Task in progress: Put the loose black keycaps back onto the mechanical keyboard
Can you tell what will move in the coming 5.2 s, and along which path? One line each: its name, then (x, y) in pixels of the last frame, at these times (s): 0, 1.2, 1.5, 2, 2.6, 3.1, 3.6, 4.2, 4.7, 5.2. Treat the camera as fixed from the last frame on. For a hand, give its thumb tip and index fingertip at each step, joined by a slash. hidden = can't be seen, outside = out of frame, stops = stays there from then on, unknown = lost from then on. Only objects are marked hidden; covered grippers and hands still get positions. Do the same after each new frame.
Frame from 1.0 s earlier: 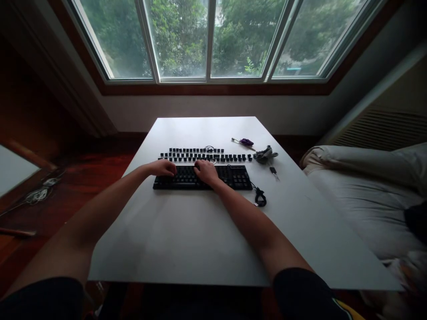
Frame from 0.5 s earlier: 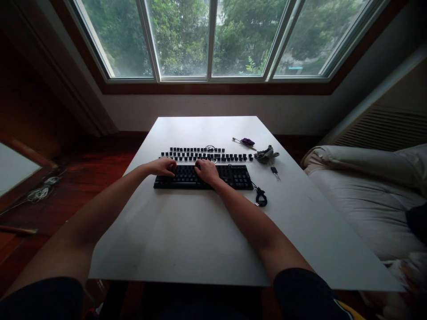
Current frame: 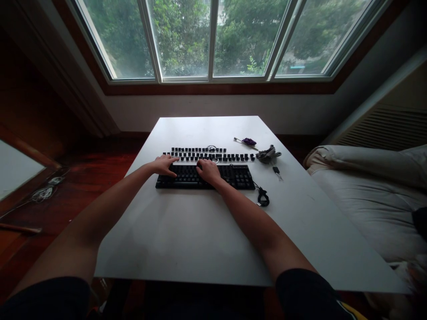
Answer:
black keycap: hidden (173, 159) (172, 170) (173, 172) (172, 172) (171, 171) hidden hidden hidden hidden
left hand: (176, 176)/(180, 158) (175, 163)/(175, 162) (173, 174)/(172, 173) (174, 176)/(173, 174) (174, 176)/(173, 175) (174, 175)/(174, 172) (173, 174)/(176, 167) (173, 176)/(178, 165) (172, 177)/(178, 166) (172, 169)/(175, 164)

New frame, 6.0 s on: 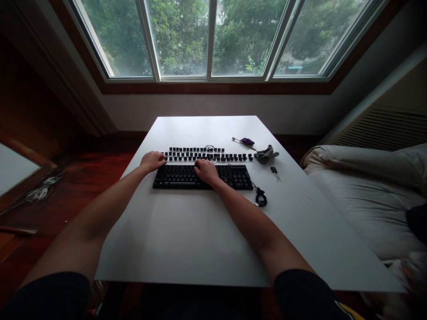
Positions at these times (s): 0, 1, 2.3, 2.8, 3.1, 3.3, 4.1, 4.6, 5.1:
black keycap: (164, 159) (164, 171) (162, 170) hidden hidden hidden hidden hidden hidden
black keycap: (159, 159) (159, 159) (159, 159) (159, 159) (159, 159) (159, 159) (159, 159) (159, 170) (159, 172)
left hand: (166, 162)/(165, 161) (166, 174)/(166, 174) (165, 174)/(165, 168) (165, 176)/(166, 166) (165, 177)/(165, 165) (162, 170)/(163, 163) (158, 162)/(159, 160) (159, 176)/(161, 174) (159, 175)/(160, 175)

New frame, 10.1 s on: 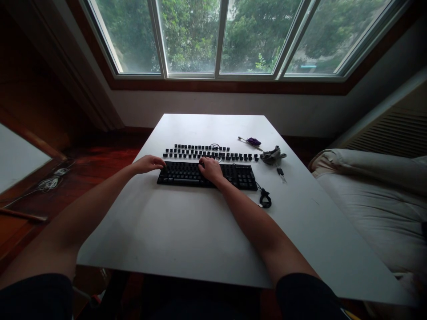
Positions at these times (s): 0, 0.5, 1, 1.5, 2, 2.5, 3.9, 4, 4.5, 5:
left hand: (163, 168)/(166, 166) (162, 168)/(164, 166) (163, 171)/(165, 168) (164, 172)/(165, 170) (164, 172)/(165, 170) (165, 174)/(165, 172) (167, 174)/(157, 175) stops

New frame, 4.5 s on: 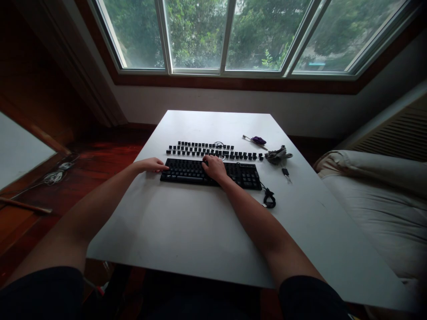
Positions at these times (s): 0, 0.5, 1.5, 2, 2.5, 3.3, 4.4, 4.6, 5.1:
black keycap: (167, 151) (167, 151) (168, 151) (168, 156) (168, 160) (168, 159) (168, 162) (168, 161) hidden
left hand: (170, 170)/(161, 172) (169, 169)/(161, 172) (168, 153)/(168, 150) (168, 158)/(172, 155) (168, 164)/(169, 163) (170, 159)/(164, 162) (171, 163)/(162, 168) (170, 162)/(162, 167) (168, 154)/(169, 155)

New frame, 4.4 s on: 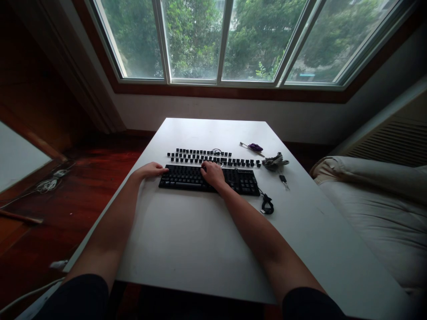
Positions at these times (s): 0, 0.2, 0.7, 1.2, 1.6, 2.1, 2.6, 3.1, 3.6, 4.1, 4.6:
black keycap: (172, 159) (172, 159) (172, 159) (172, 159) (171, 159) (169, 159) (166, 166) (166, 166) (165, 167) hidden hidden
left hand: (169, 170)/(160, 176) (168, 169)/(160, 174) (166, 161)/(167, 162) stops
right hand: (202, 169)/(202, 167) (202, 169)/(202, 167) (200, 167)/(200, 166) (177, 162)/(176, 161) (171, 160)/(171, 156) (169, 160)/(170, 159) (168, 169)/(169, 169) (168, 168)/(167, 167) (163, 183)/(164, 170) stops

